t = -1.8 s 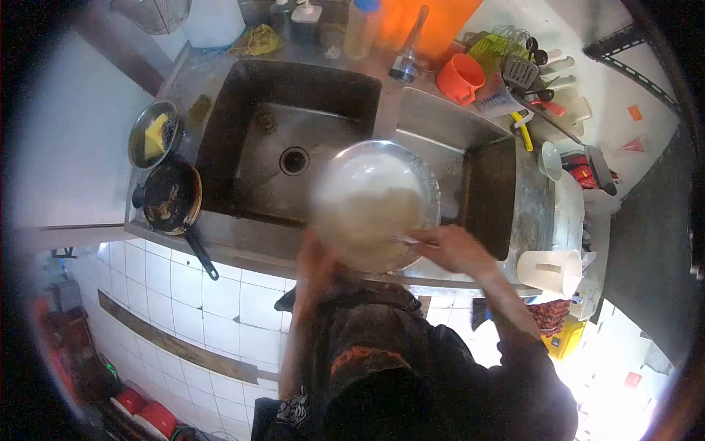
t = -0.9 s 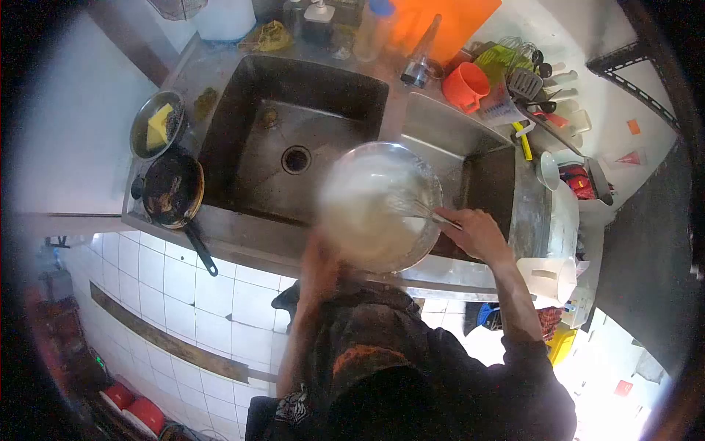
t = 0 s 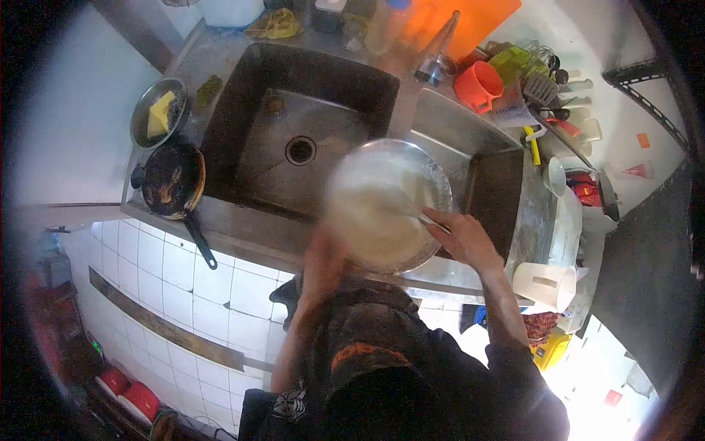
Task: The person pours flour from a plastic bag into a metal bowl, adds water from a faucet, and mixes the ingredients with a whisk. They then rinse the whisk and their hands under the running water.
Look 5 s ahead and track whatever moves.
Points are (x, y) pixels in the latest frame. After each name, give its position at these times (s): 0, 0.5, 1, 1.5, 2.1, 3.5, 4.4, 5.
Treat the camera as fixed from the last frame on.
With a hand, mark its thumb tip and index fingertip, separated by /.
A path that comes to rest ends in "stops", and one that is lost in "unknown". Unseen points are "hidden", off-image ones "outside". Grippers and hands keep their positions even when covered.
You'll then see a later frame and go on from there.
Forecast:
metal wire whisk: (410, 211) (422, 232) (406, 210) (401, 250) (399, 230) (413, 232) (417, 178) (315, 82)
left hand: (344, 242)/(333, 218) (345, 241)/(331, 214) (345, 239)/(333, 215) (344, 237)/(332, 213) (341, 235)/(331, 211) (346, 235)/(335, 211) (345, 154)/(320, 128) (345, 57)/(324, 49)
right hand: (430, 229)/(424, 212) (444, 245)/(440, 231) (421, 225)/(420, 207) (425, 246)/(410, 249) (420, 235)/(415, 218) (433, 234)/(431, 219) (431, 185)/(418, 170) (435, 73)/(443, 65)

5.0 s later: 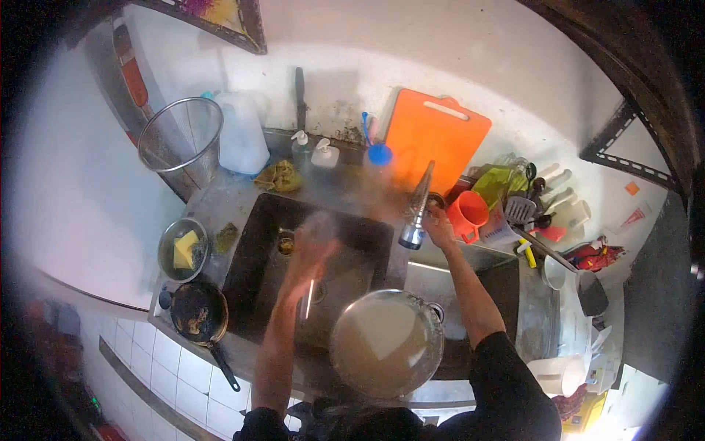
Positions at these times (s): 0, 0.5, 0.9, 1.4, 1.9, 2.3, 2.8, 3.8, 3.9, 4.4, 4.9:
metal wire whisk: (314, 259) (350, 255) (355, 261) (360, 247) (364, 251) (367, 255) (364, 252) (361, 248) (356, 253) (365, 254) (356, 247)
chrome faucet spout: (418, 209) (418, 209) (412, 201) (404, 199) stops
left hand: (335, 238)/(319, 224) (365, 256)/(360, 245) (372, 264)/(363, 241) (368, 235)/(371, 231) (352, 228)/(362, 229) (359, 222)/(377, 226) (355, 225)/(368, 226) (357, 235)/(365, 233) (360, 236)/(367, 236) (358, 236)/(364, 242) (352, 237)/(365, 252)
right hand: (422, 217)/(429, 206) (413, 234)/(419, 208) (397, 227)/(396, 218) (380, 229)/(379, 211) (371, 230)/(375, 221) (364, 225)/(371, 218) (367, 230)/(369, 220) (366, 229)/(365, 227) (359, 236)/(357, 234) (368, 230)/(370, 223) (359, 237)/(356, 231)

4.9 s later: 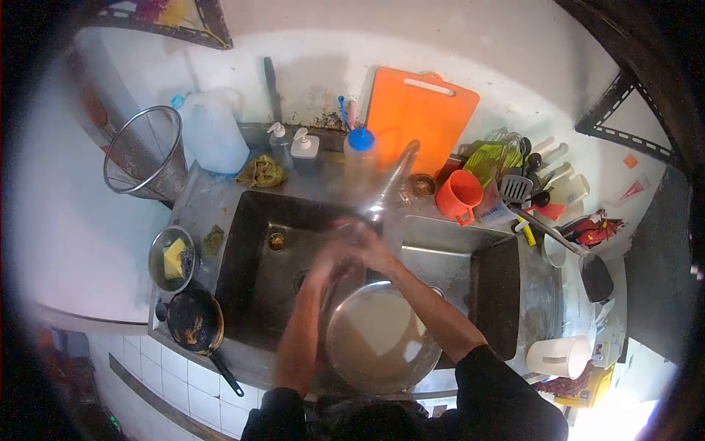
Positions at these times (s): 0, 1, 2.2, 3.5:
metal wire whisk: (344, 240) (356, 241) (525, 163) (513, 150)
left hand: (338, 229)/(354, 244) (341, 247)/(342, 253) (286, 291)/(287, 289) (310, 355)/(313, 355)
right hand: (344, 231)/(341, 224) (362, 227)/(372, 210) (541, 166)/(552, 158) (435, 252)/(439, 246)

